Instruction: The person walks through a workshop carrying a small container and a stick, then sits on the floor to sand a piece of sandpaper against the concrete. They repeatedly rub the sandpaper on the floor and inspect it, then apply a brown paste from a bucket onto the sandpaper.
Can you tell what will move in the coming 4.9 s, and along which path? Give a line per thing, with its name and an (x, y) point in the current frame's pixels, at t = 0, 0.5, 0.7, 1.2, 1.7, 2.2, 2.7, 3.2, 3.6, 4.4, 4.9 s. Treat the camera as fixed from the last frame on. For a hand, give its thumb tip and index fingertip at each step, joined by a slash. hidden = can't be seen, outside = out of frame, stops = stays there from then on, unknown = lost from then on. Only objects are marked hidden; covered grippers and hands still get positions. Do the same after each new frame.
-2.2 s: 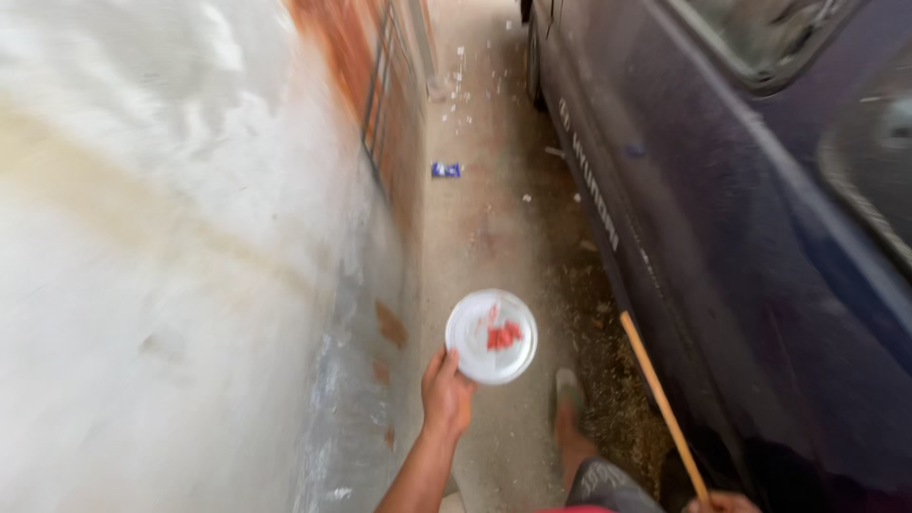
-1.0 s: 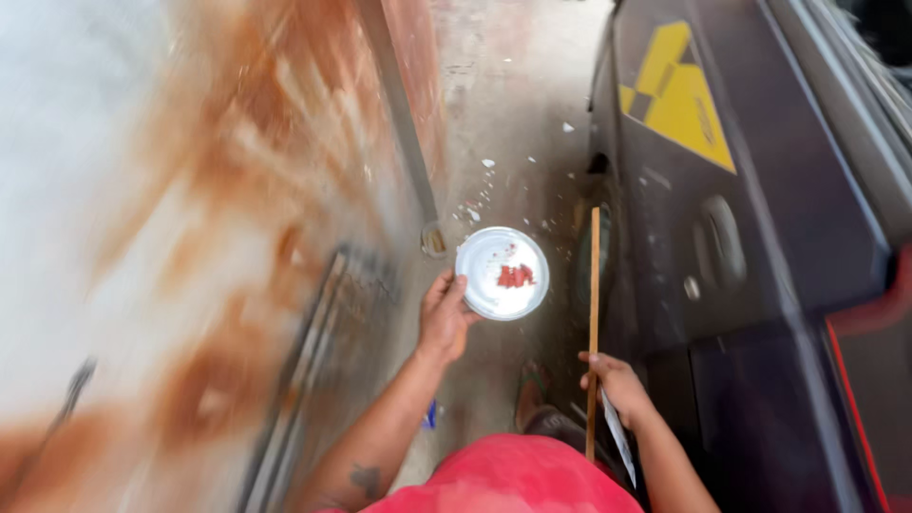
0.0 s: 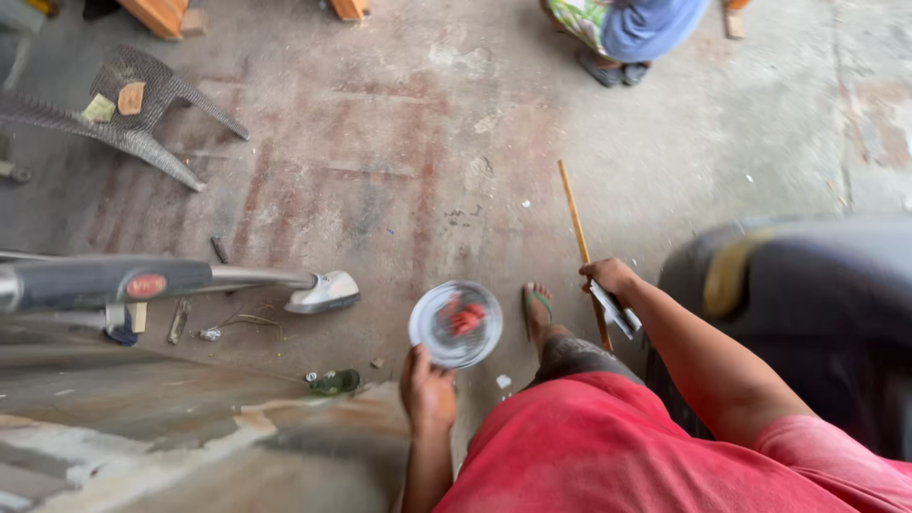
round white lid with red paste: (456, 325) (357, 160) (358, 13) outside outside outside outside outside stops
thin wooden stick: (584, 256) (477, 54) outside outside outside outside stops
flat metal scraper blade: (610, 309) (535, 95) (539, 6) outside outside outside outside outside outside outside outside
left hand: (421, 351)/(426, 337) (332, 180)/(333, 184) (337, 37)/(340, 42) outside outside outside outside outside outside outside outside
right hand: (585, 271)/(579, 277) (493, 70)/(485, 78) outside outside outside outside outside outside outside outside outside

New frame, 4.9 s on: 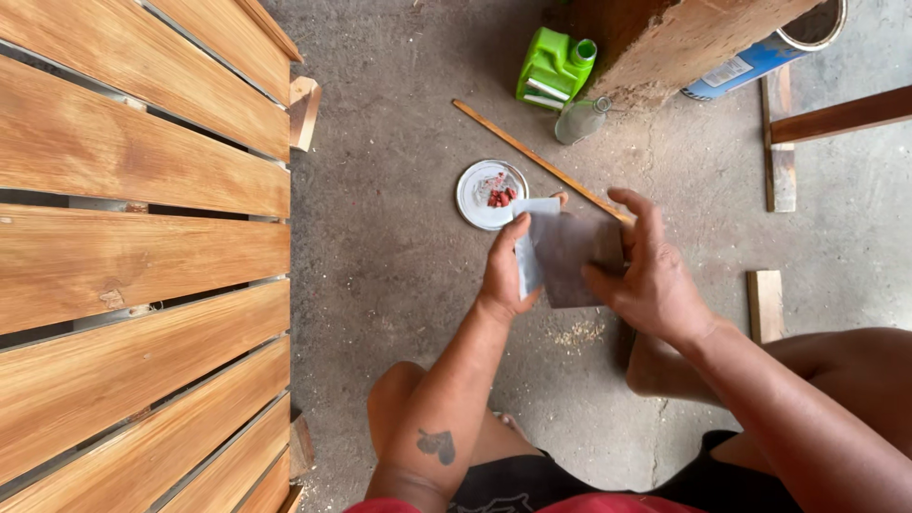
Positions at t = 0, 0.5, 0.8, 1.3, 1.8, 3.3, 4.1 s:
flat metal scraper blade: (527, 245) (516, 214) (480, 226) (561, 246) (520, 259) (501, 239) (504, 266)
flat metal scraper blade: (577, 259) (526, 228) (469, 211) (581, 212) (535, 223) (517, 190) (519, 234)
left hand: (523, 216)/(558, 196) (505, 207)/(527, 187) (468, 207)/(483, 187) (523, 229)/(531, 220) (491, 249)/(488, 234) (472, 234)/(466, 218) (465, 257)/(467, 239)
right hand: (597, 268)/(609, 210) (521, 238)/(510, 210) (491, 230)/(470, 190) (549, 172)/(523, 192) (505, 169)/(488, 214) (487, 168)/(467, 208) (488, 179)/(471, 215)

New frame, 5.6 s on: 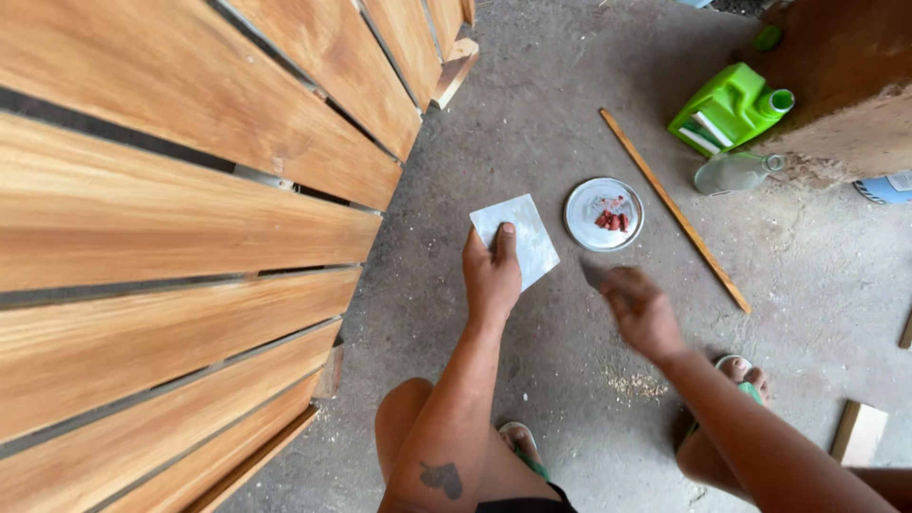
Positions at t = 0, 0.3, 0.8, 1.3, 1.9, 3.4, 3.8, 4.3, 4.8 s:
flat metal scraper blade: (516, 242) (515, 260) (573, 298) (578, 283) (574, 287) (594, 282) (591, 298) (574, 334) (559, 342)
flat metal scraper blade: (596, 275) (563, 309) (577, 338) (567, 323) (570, 325) (570, 313) (594, 326) (576, 309) (571, 305)
left hand: (506, 228)/(505, 222) (510, 242)/(511, 234) (573, 295)/(575, 291) (541, 326)/(515, 328) (548, 328)/(529, 336) (549, 326)/(538, 335) (592, 359)/(566, 335) (586, 351)/(553, 301) (567, 364)/(563, 313)
right hand: (599, 296)/(587, 278) (572, 347)/(545, 317) (586, 297)/(587, 281) (574, 284)/(567, 272) (578, 289)/(574, 282) (580, 285)/(587, 271) (594, 300)/(587, 284) (570, 332)/(564, 326) (578, 343)/(563, 352)

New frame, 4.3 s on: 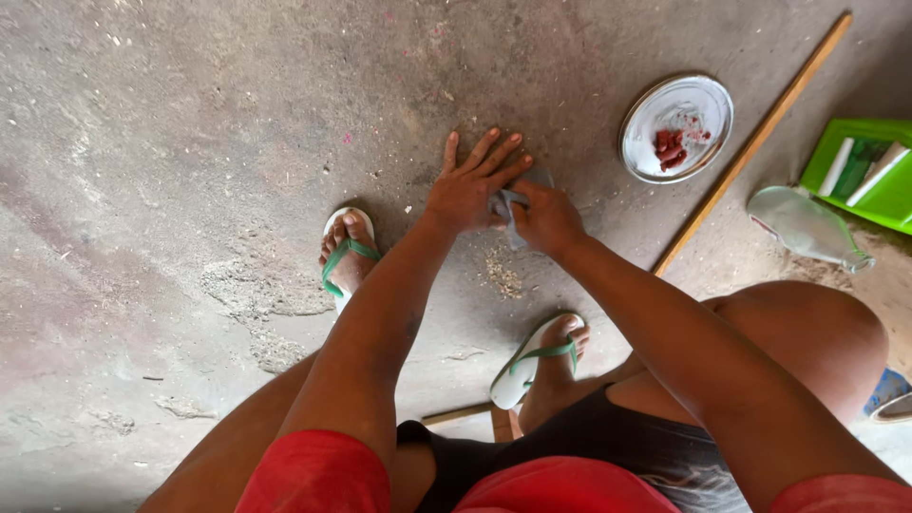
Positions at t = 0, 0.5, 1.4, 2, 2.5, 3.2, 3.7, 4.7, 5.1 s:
flat metal scraper blade: (510, 208) (490, 201) (491, 200) (491, 197) (496, 191) (500, 194) (490, 179) (527, 185) (494, 198)
flat metal scraper blade: (533, 185) (534, 178) (511, 158) (515, 154) (520, 154) (520, 155) (494, 156) (497, 187) (488, 184)
left hand: (501, 228)/(526, 158) (474, 223)/(521, 178) (469, 221)/(509, 176) (469, 227)/(512, 173) (471, 223)/(512, 163) (471, 216)/(511, 146) (470, 219)/(513, 155) (477, 233)/(512, 159) (472, 227)/(513, 153)
right hand: (510, 203)/(509, 192) (506, 220)/(484, 212) (505, 201)/(501, 190) (512, 202)/(504, 194) (516, 202)/(504, 183) (519, 189)/(505, 180) (527, 195)/(507, 186) (528, 206)/(516, 197) (520, 205)/(495, 191)

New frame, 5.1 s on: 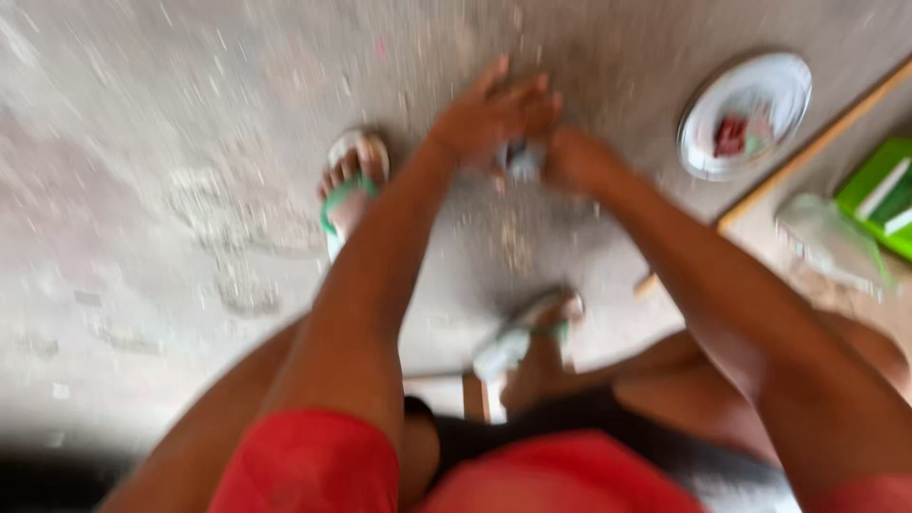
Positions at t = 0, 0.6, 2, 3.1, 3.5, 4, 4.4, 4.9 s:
flat metal scraper blade: (527, 160) (528, 164) (542, 167) (607, 168) (610, 142) (575, 168) (574, 185) (571, 161)
flat metal scraper blade: (522, 143) (559, 129) (518, 171) (551, 136) (556, 142) (537, 160) (554, 167) (541, 160)
left hand: (494, 186)/(562, 112) (488, 194)/(557, 133) (489, 205)/(563, 129) (509, 176)/(563, 113) (512, 184)/(564, 115) (510, 192)/(566, 128) (513, 190)/(573, 135) (511, 190)/(574, 135)
right hand: (555, 173)/(529, 152) (556, 170)/(533, 148) (570, 174)/(544, 161) (587, 169)/(596, 163) (606, 144)/(595, 143) (606, 177)/(579, 166) (603, 192)/(573, 180) (597, 199)/(567, 186)

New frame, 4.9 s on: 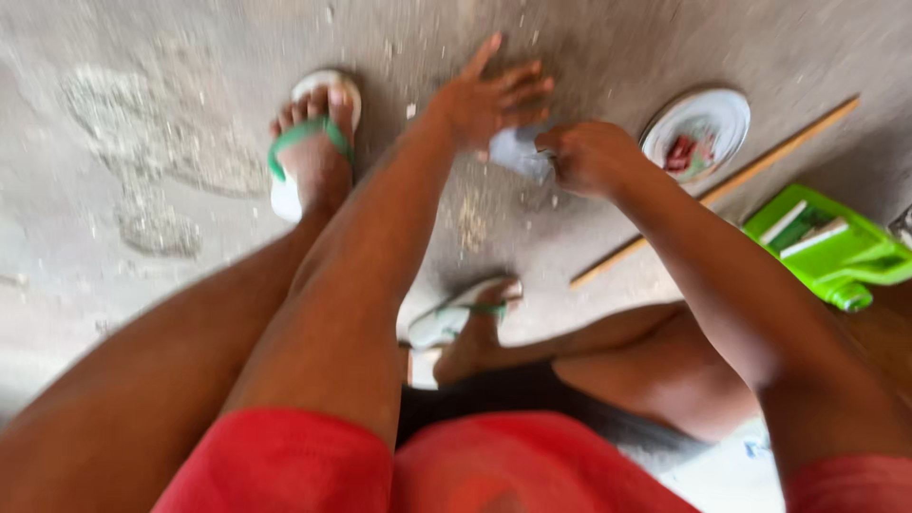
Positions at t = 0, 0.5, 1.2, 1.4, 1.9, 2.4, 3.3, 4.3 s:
flat metal scraper blade: (539, 154) (546, 197) (516, 122) (567, 132) (546, 112) (539, 120) (532, 142) (517, 208)
flat metal scraper blade: (513, 147) (534, 155) (493, 132) (522, 124) (510, 122) (506, 130) (511, 123) (540, 138)
left hand: (478, 171)/(548, 128) (496, 150)/(548, 121) (476, 128)/(468, 29) (479, 132)/(467, 27) (479, 130)/(465, 20) (468, 151)/(471, 40) (458, 138)/(517, 114) (513, 143)/(546, 103)
right hand: (558, 194)/(531, 178) (566, 205)/(548, 186) (521, 115)/(532, 100) (563, 122)/(574, 111) (555, 105)/(566, 86) (538, 125)/(537, 115) (529, 157)/(524, 144) (528, 230)/(521, 197)

